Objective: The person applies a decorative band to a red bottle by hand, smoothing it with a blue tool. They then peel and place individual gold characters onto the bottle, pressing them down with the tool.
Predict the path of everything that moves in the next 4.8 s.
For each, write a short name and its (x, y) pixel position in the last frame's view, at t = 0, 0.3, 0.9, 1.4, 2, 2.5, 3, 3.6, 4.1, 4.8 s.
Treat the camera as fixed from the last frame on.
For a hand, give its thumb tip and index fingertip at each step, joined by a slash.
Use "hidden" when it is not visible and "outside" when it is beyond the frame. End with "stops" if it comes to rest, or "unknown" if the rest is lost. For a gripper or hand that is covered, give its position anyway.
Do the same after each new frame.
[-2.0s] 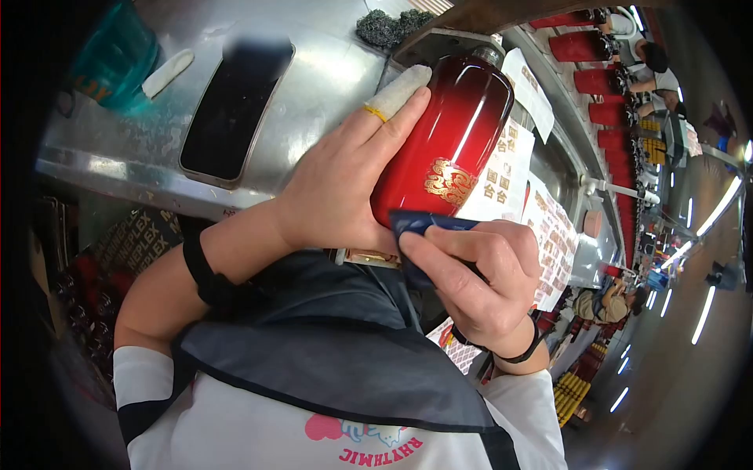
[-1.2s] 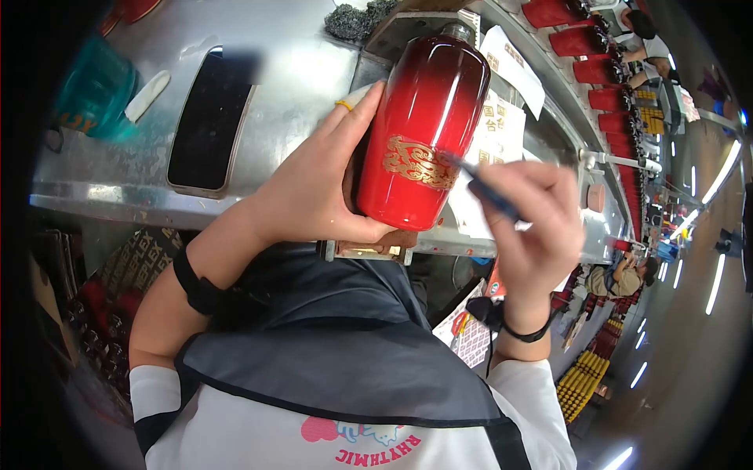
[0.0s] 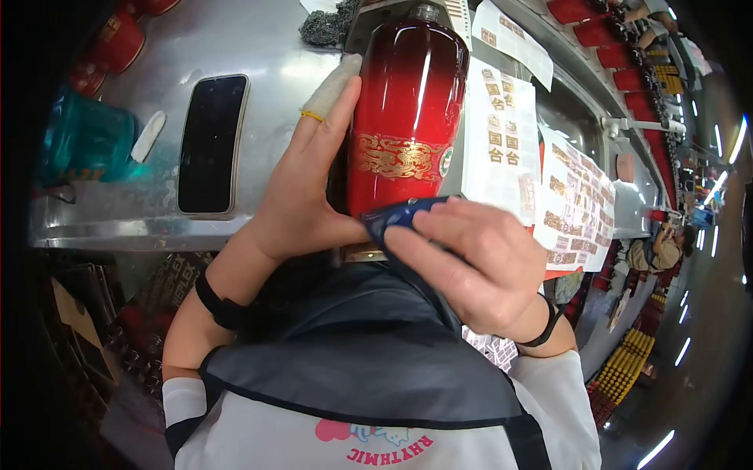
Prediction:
blue plastic scraper: (402, 221) (453, 201) (403, 186) (383, 228) (444, 214) (432, 186) (414, 227) (414, 227) (411, 191) (416, 178)
left hand: (390, 218)/(356, 77) (387, 222)/(356, 75) (385, 221)/(356, 73) (387, 215)/(353, 77) (382, 223)/(356, 78) (372, 220)/(364, 80) (384, 224)/(370, 79) (395, 215)/(357, 67) (390, 218)/(355, 70) (392, 221)/(357, 79)
right hand: (430, 263)/(406, 232) (472, 225)/(466, 191) (444, 230)/(423, 176) (408, 270)/(376, 245) (459, 251)/(444, 212) (461, 218)/(447, 178) (448, 258)/(433, 228) (444, 274)/(426, 239) (431, 237)/(409, 194) (442, 218)/(415, 174)

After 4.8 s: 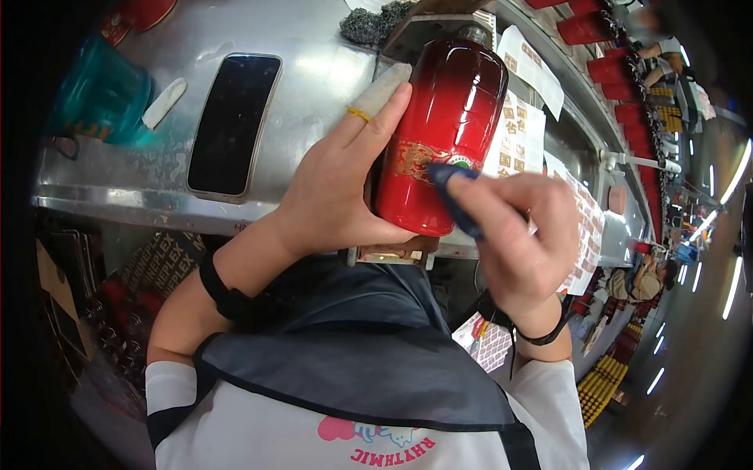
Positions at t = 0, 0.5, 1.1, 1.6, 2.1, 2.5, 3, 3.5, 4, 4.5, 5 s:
blue plastic scraper: (453, 190) (443, 192) (551, 150) (505, 224) (470, 196) (441, 203) (568, 199) (559, 224) (540, 219) (534, 215) (532, 218)
left hand: (413, 227)/(410, 87) (411, 226)/(409, 83) (413, 222)/(410, 85) (409, 221)/(407, 85) (406, 222)/(410, 83) (411, 223)/(409, 80) (425, 231)/(403, 82) (452, 147)/(412, 70) (459, 174)/(412, 72) (449, 167)/(410, 73) (457, 175)/(407, 71)
right hand: (469, 230)/(458, 186) (468, 240)/(450, 191) (534, 147)/(549, 126) (476, 241)/(495, 212) (476, 235)/(472, 195) (459, 245)/(455, 197) (541, 205)/(571, 186) (545, 228)/(562, 212) (525, 226)/(545, 208) (520, 221)/(539, 203) (517, 224)/(535, 207)

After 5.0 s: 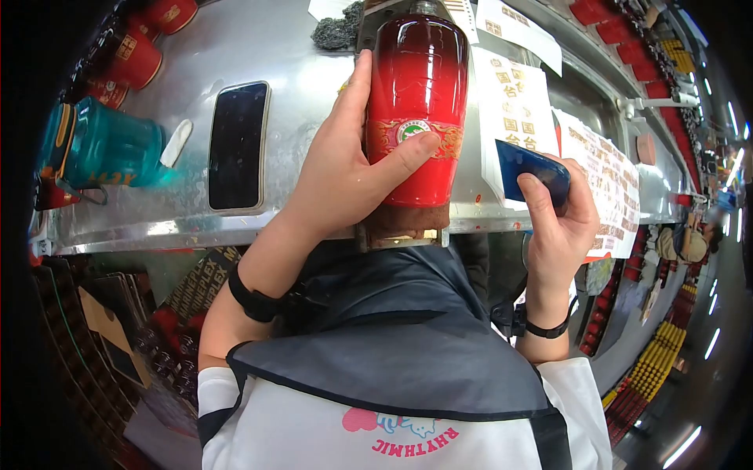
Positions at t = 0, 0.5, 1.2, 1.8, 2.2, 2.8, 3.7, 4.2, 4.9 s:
blue plastic scraper: (531, 172) (511, 158) (441, 151) (428, 174) (439, 180) (411, 238) (617, 165) (578, 213) (588, 195)
gold multi-line text decal: hidden hidden hidden hidden hidden hidden (555, 180) (559, 179) (582, 155)
left hand: (431, 142)/(369, 61) (425, 214)/(376, 71) (413, 204)/(360, 75) (407, 199)/(364, 81) (402, 200)/(384, 98) (393, 199)/(371, 86) (411, 214)/(359, 82) (413, 214)/(356, 81) (411, 206)/(361, 78)
right hand: (517, 181)/(532, 159) (499, 169)/(513, 140) (459, 187)/(431, 142) (458, 200)/(427, 161) (475, 205)/(436, 163) (432, 252)/(411, 212) (630, 124)/(606, 145) (557, 181)/(567, 178) (587, 157)/(587, 155)

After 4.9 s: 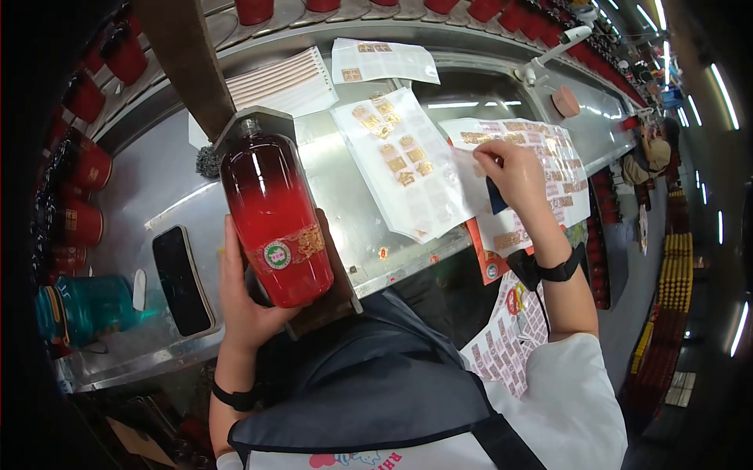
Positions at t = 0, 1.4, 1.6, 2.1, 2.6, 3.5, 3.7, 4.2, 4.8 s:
blue plastic scraper: (497, 195) (357, 304) (360, 305) (378, 291) (368, 305) stops
gold multi-line text decal: (466, 164) (278, 295) (281, 290) (291, 282) stops
left hand: (310, 294)/(226, 215) (281, 297)/(232, 213) (271, 273)/(233, 214) (271, 277)/(234, 223) (279, 278)/(242, 222) stops
right hand: (479, 159)/(481, 156) (308, 274)/(315, 252) (310, 273)/(320, 250) (329, 253)/(328, 219) (317, 272)/(314, 214) (314, 267)/(314, 216) (311, 274)/(310, 217) stops

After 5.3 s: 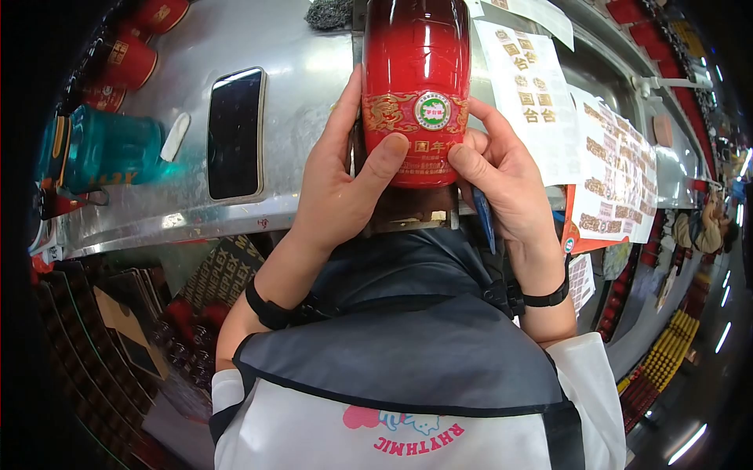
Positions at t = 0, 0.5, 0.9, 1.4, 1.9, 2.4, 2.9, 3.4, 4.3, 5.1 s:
red glass bottle: (416, 87) (417, 85) (415, 83) (417, 83) (417, 82) (417, 81) (416, 83) (411, 84) (398, 86) (406, 76)
blue plastic scraper: (484, 217) (485, 219) (485, 217) (489, 217) (489, 219) (487, 218) (510, 155) (511, 154) (446, 155) (408, 189)
right hand: (445, 151)/(448, 102) (445, 150)/(450, 102) (443, 151)/(452, 101) (457, 148)/(453, 105) (453, 151)/(447, 105) (453, 154)/(447, 106) (546, 111)/(497, 104) (495, 164)/(507, 127) (447, 174)/(415, 137) (451, 224)/(402, 178)

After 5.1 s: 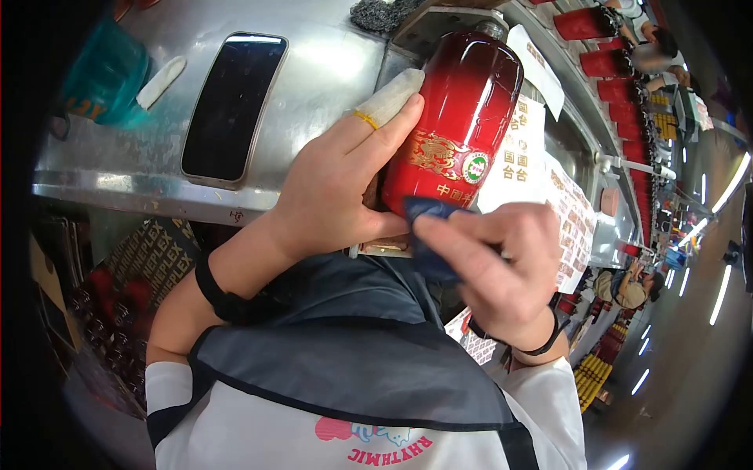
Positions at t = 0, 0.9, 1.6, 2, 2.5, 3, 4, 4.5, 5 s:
blue plastic scraper: (433, 229) (480, 220) (488, 217) (518, 202) (480, 230) (461, 243) (544, 133) (564, 132) (584, 148)
gold multi-line text decal: (453, 195) (435, 198) (432, 197) (436, 196) (433, 197) (443, 199) stops
gold two-character decal: hidden hidden hidden hidden hidden hidden (530, 115) (557, 101) (578, 109)
left hand: (411, 213)/(428, 97) (399, 210)/(416, 97) (403, 211)/(421, 96) (401, 206)/(413, 92) (406, 211)/(426, 103) (412, 215)/(440, 104) (469, 118)/(431, 52) (478, 126)/(437, 53) (480, 118)/(453, 57)
right hand: (458, 267)/(438, 221) (485, 244)/(483, 211) (475, 217)/(491, 195) (504, 194)/(517, 174) (468, 231)/(468, 201) (464, 257)/(451, 223) (529, 110)/(541, 106) (570, 98)/(568, 89) (597, 111)/(593, 104)

